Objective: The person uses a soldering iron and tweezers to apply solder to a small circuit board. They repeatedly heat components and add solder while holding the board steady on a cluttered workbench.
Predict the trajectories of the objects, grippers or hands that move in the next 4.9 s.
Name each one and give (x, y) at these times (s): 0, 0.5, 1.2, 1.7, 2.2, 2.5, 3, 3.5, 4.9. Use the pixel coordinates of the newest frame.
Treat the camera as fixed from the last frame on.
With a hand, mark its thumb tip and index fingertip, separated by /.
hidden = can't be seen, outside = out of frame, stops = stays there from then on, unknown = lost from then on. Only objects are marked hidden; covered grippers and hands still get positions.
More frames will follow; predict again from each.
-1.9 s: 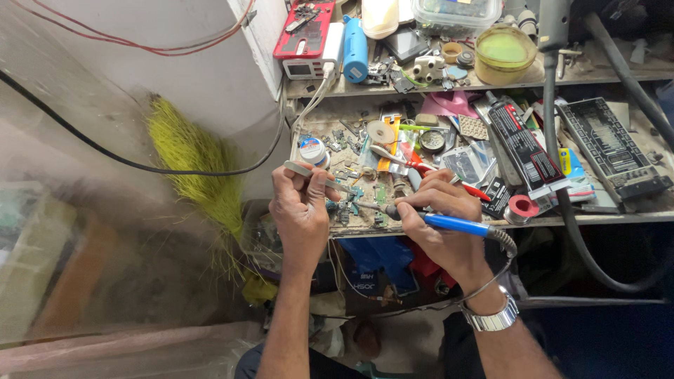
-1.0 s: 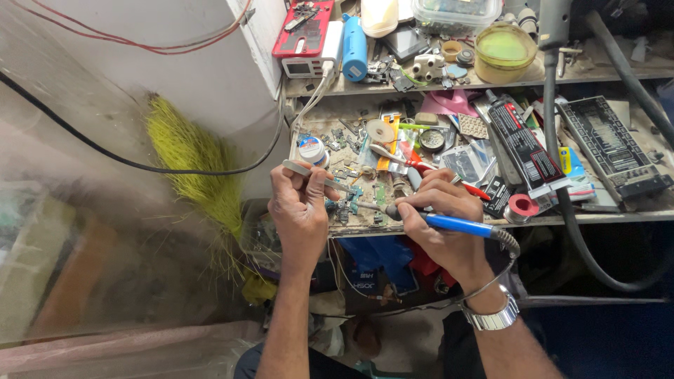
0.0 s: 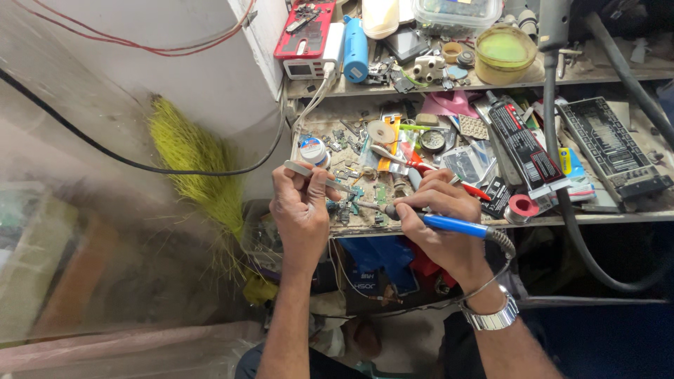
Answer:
metal tweezers: (319, 178) (319, 178) (320, 178) (305, 181) (315, 180) (318, 180) (318, 181) stops
left hand: (322, 170)/(313, 173) (321, 170)/(312, 173) (321, 170)/(312, 173) (307, 170)/(299, 173) (316, 172)/(308, 171) (320, 173)/(311, 172) (321, 172)/(311, 173) (319, 172)/(309, 173) (316, 174)/(307, 173)
right hand: (403, 206)/(405, 203) (401, 212)/(404, 207) (401, 212)/(402, 207) (402, 208)/(405, 205) (403, 207)/(406, 205) (403, 206)/(408, 205) (403, 206)/(407, 205) (402, 214)/(405, 210) (404, 202)/(412, 182)

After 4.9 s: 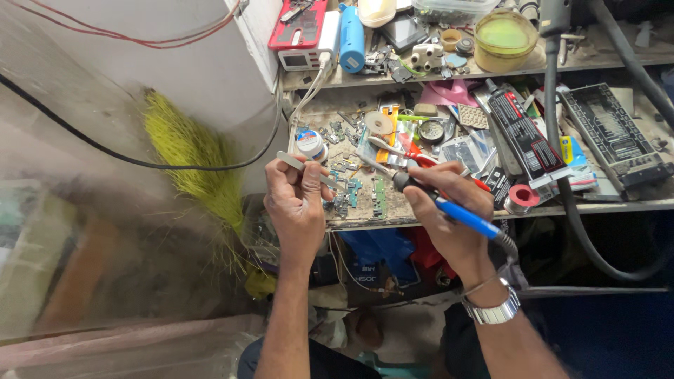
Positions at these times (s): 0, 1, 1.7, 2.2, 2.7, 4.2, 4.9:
blue soldering iron: (442, 204) (427, 217) (426, 218) (428, 213) (418, 217) stops
metal tweezers: (311, 173) (303, 172) (305, 173) (296, 169) (293, 167) (298, 165) (300, 165)
left hand: (313, 163)/(305, 162) (302, 159)/(294, 158) (304, 160)/(296, 158) (294, 160)/(290, 158) (288, 158)/(282, 152) (293, 155)/(286, 152) (296, 155)/(289, 153)
right hand: (404, 191)/(412, 171) (395, 201)/(392, 193) (397, 203)/(394, 195) (397, 197)/(397, 191) (385, 209)/(388, 190) stops

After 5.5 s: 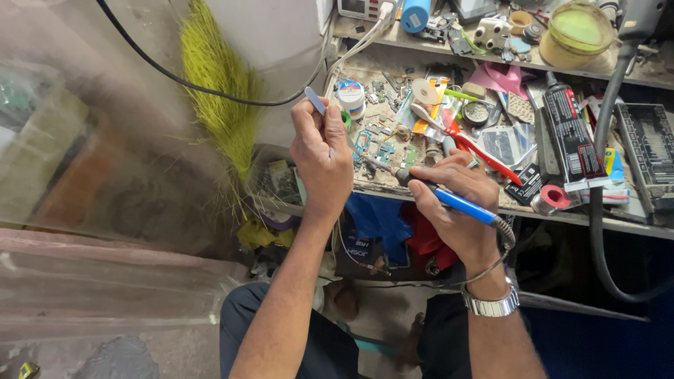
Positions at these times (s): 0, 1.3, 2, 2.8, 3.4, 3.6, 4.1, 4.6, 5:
blue soldering iron: (442, 196) (442, 193) (445, 194) (447, 197) (447, 198) (449, 198) (444, 197) (461, 201) (461, 200)
metal tweezers: (333, 119) (332, 120) (332, 121) (330, 122) (334, 122) (334, 121) (334, 123) (347, 125) (338, 118)
left hand: (332, 107)/(325, 105) (331, 108)/(324, 104) (332, 109)/(328, 107) (328, 110)/(323, 105) (332, 109)/(327, 106) (332, 109)/(328, 107) (332, 110)/(330, 108) (351, 114)/(343, 116) (336, 109)/(330, 103)
right hand: (411, 182)/(416, 167) (411, 182)/(417, 164) (414, 181)/(419, 164) (417, 183)/(419, 169) (416, 185)/(419, 172) (419, 183)/(422, 171) (412, 185)/(417, 170) (432, 183)/(432, 172) (432, 182)/(432, 171)

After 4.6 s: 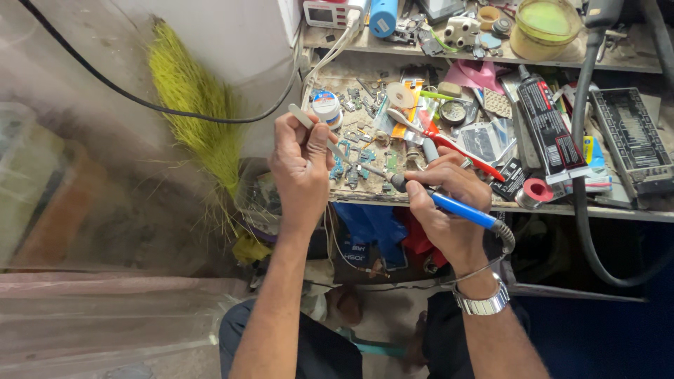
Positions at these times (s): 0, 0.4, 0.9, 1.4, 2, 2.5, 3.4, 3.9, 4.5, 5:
blue soldering iron: (441, 200) (440, 200) (465, 188) (495, 197) (499, 197) (492, 200) (489, 199) (491, 201) (487, 202) (488, 207)
metal tweezers: (320, 134) (310, 128) (316, 143) (331, 152) (349, 160) (350, 161) (376, 266) (330, 163) (348, 163) (348, 167)
left hand: (322, 122)/(315, 124) (307, 119)/(300, 113) (328, 145)/(322, 135) (346, 161)/(340, 148) (362, 169)/(354, 152) (363, 166)/(356, 152) (393, 310)/(475, 338) (338, 163)/(355, 153) (362, 166)/(364, 160) (361, 169)/(361, 164)
right hand: (411, 184)/(410, 174) (411, 183)/(410, 173) (427, 173)/(430, 153) (461, 173)/(458, 176) (463, 175)/(460, 178) (458, 176)/(457, 180) (452, 175)/(456, 181) (455, 175)/(456, 180) (453, 178)/(451, 180) (452, 181)/(454, 186)

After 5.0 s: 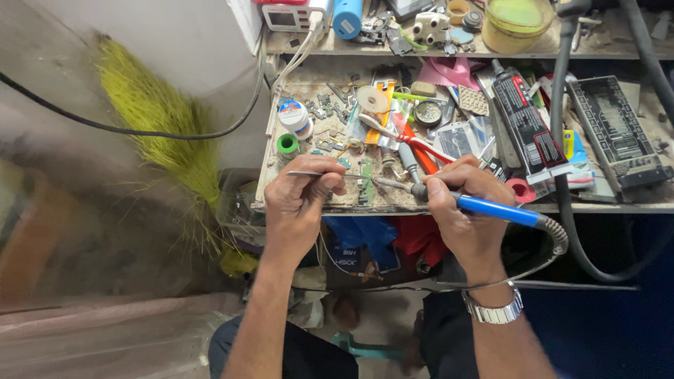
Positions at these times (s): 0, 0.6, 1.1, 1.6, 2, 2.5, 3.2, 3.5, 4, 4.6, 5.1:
blue soldering iron: (472, 204) (473, 198) (473, 190) (461, 211) stops
metal tweezers: (324, 175) (328, 166) (319, 155) (316, 178) (319, 178) stops
left hand: (338, 175)/(338, 170) (340, 168)/(339, 166) (335, 153)/(336, 147) (330, 177)/(329, 174) (332, 178)/(332, 172) stops
right hand: (434, 180)/(436, 185) (437, 176)/(437, 179) (437, 156)/(438, 167) (426, 188)/(423, 191) stops

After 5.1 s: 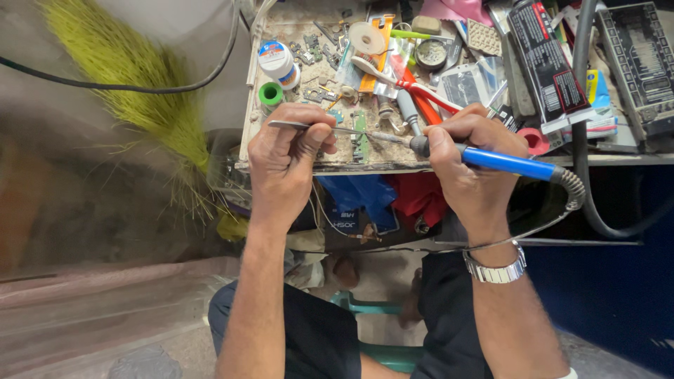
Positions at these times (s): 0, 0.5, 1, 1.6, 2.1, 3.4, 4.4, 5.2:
blue soldering iron: (477, 157) (476, 157) (483, 160) (488, 162) (491, 159) (487, 162) stops
right hand: (436, 131)/(435, 138) (437, 132)/(438, 137) (441, 134)/(441, 139) stops

